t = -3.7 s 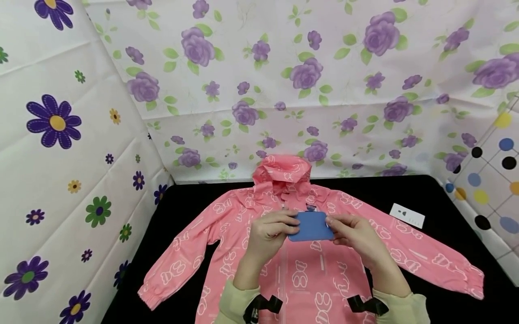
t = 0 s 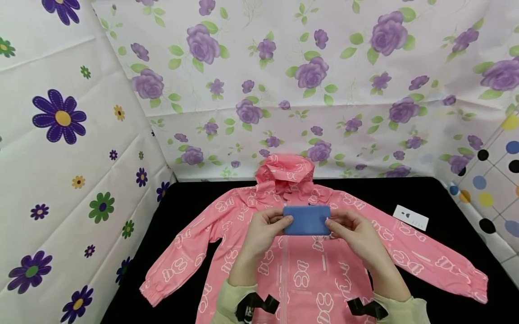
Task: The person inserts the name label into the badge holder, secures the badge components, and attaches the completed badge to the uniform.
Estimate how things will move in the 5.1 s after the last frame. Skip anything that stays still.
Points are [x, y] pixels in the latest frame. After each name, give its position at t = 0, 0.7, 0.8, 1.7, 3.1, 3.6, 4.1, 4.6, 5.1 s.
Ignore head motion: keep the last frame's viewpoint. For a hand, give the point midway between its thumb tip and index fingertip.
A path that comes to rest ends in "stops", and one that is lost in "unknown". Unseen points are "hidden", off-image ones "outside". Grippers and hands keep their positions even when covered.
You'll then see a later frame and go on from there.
blue badge back cover: [307, 221] [310, 223] [310, 223] [310, 223] [311, 222] [311, 222] [311, 222] [315, 221] [325, 215]
right hand: [322, 216] [321, 221] [321, 221] [321, 220] [321, 218] [322, 218] [322, 219] [326, 216] [335, 210]

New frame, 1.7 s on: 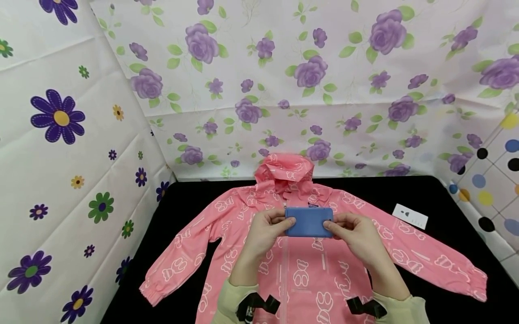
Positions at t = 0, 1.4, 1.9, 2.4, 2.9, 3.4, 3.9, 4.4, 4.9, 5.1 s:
blue badge holder frame: [309, 222] [308, 221] [308, 221] [307, 221] [306, 220] [300, 215] [297, 213] [293, 210] stops
blue badge back cover: [310, 222] [311, 221] [311, 221] [311, 221] [314, 220] [324, 214] [329, 211] [341, 204] [341, 205] [335, 208]
left hand: [291, 216] [290, 214] [288, 214] [288, 213] [287, 212] [284, 209] [280, 206] [275, 205] stops
right hand: [321, 219] [321, 217] [322, 217] [321, 218] [325, 215] [334, 209] [342, 205] [354, 201] [353, 203] [347, 205]

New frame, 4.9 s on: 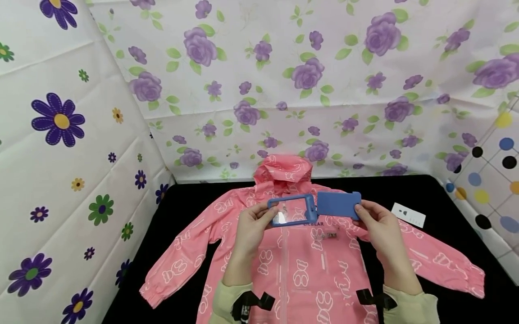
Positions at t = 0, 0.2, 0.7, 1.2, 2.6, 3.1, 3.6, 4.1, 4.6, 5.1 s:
blue badge back cover: [339, 204] [333, 207] [325, 210] [323, 213] [323, 219] stops
right hand: [351, 202] [345, 204] [335, 206] [330, 207] [330, 217] [332, 216] [331, 216] [332, 215] [358, 201] [391, 206]

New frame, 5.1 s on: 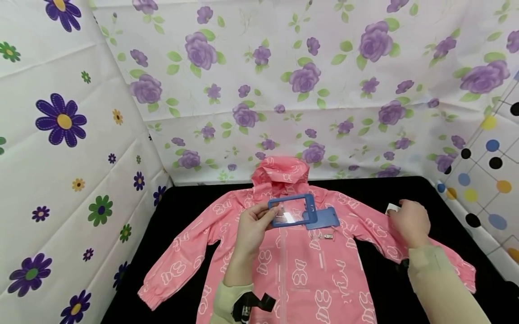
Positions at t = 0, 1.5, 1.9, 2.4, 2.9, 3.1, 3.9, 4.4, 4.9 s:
white name label card: [401, 214] [393, 209] [390, 207] [390, 206] [389, 203] [384, 204] [364, 197] [355, 189] [348, 200]
right hand: [386, 206] [377, 207] [374, 203] [379, 206] [385, 198] [384, 200] [368, 193] [358, 189] [350, 197]

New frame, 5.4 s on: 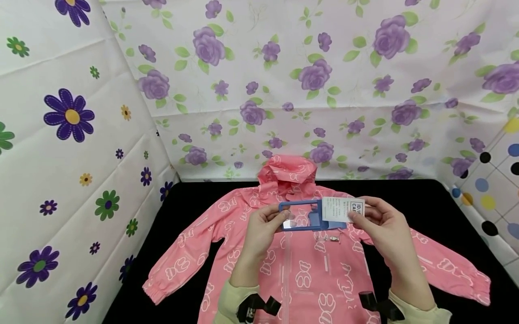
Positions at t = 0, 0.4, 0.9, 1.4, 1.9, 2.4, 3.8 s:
blue badge holder frame: [303, 215] [306, 217] [309, 218] [314, 219] [317, 221] [317, 221] [303, 213]
white name label card: [343, 210] [334, 216] [325, 217] [319, 220] [315, 221] [314, 222] [301, 214]
left hand: [286, 209] [287, 210] [291, 212] [296, 213] [297, 215] [299, 215] [286, 209]
right hand: [347, 204] [339, 207] [330, 211] [324, 212] [321, 214] [320, 212] [340, 202]

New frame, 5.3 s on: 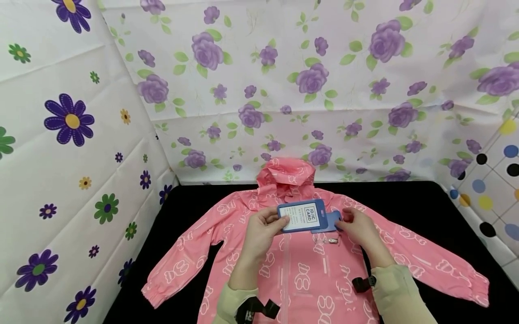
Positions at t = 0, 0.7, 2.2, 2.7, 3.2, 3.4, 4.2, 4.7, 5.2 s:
blue badge back cover: [328, 222] [327, 222] [333, 220] [336, 216] [350, 198] [351, 191] [332, 210] stops
right hand: [335, 214] [335, 217] [339, 214] [343, 209] [357, 197] [359, 190] [343, 203] [347, 203] [348, 203]

